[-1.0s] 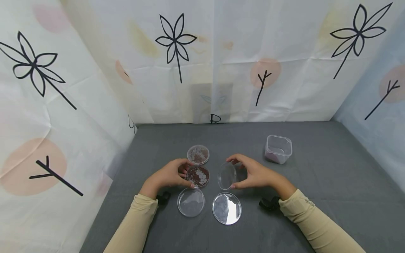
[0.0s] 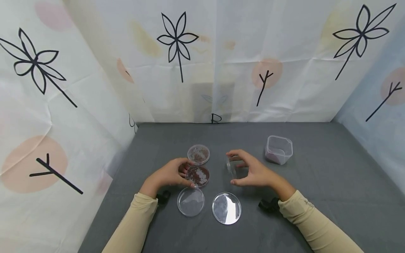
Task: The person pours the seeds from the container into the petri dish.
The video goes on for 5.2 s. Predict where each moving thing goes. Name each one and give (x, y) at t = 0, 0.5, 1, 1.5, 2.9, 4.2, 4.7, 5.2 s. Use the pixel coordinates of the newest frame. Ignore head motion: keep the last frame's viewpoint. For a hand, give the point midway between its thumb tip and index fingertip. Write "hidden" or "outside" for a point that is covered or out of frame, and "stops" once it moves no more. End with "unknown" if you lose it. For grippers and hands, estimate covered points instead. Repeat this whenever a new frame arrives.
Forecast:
clear petri dish lid: (231, 169) (224, 174) (214, 174) (205, 174) (199, 175) stops
left hand: (193, 176) (193, 177) (193, 176) (192, 168) (192, 165) (188, 167) (189, 166) (185, 188)
right hand: (228, 168) (219, 174) (211, 178) (203, 180) (197, 182) (252, 167) (255, 164) (266, 159)

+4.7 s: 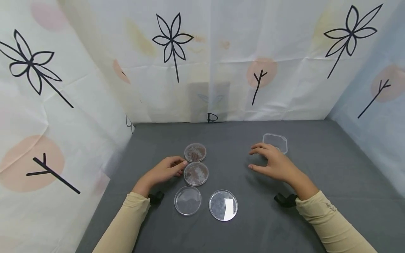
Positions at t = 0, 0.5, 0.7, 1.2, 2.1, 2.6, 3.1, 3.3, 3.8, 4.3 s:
left hand: (186, 165) (182, 186) (180, 193) (180, 196) (185, 197) (180, 191) (182, 193) (180, 191) (179, 190) (181, 199)
right hand: (250, 162) (261, 157) (267, 151) (273, 146) (272, 148) (271, 149) (274, 145) stops

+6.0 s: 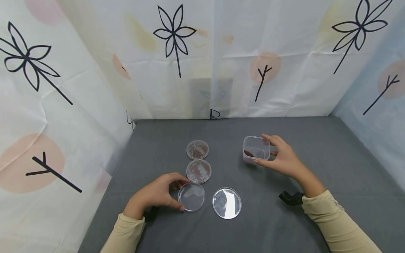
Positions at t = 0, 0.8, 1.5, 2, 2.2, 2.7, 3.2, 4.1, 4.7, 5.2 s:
square clear plastic seed container: (256, 150) (224, 163) (208, 174) (204, 176) (203, 177) (200, 179) (200, 179) (200, 179) (205, 176) (224, 167)
right hand: (258, 149) (223, 163) (202, 176) (197, 180) (196, 182) (195, 183) (194, 182) (194, 183) (203, 178) (225, 167)

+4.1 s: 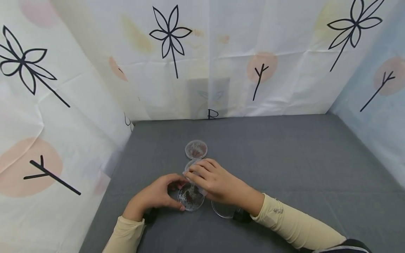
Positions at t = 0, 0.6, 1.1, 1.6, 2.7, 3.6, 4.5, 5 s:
square clear plastic seed container: (198, 179) (203, 175) (222, 166) (230, 164) (248, 162) (260, 156) (260, 151) (260, 151)
right hand: (193, 183) (201, 178) (223, 166) (232, 164) (250, 162) (264, 154) (238, 179) (221, 209)

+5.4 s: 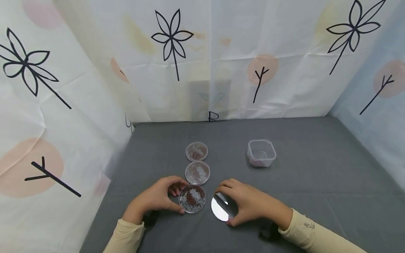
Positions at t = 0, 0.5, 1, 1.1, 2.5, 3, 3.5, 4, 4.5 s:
clear petri dish lid: (225, 206) (223, 205) (223, 200) (223, 199) (214, 193) (207, 201) (198, 201) (193, 200) (192, 199)
right hand: (220, 209) (217, 205) (218, 198) (219, 198) (212, 193) (204, 202) (198, 205) (192, 203) (190, 203)

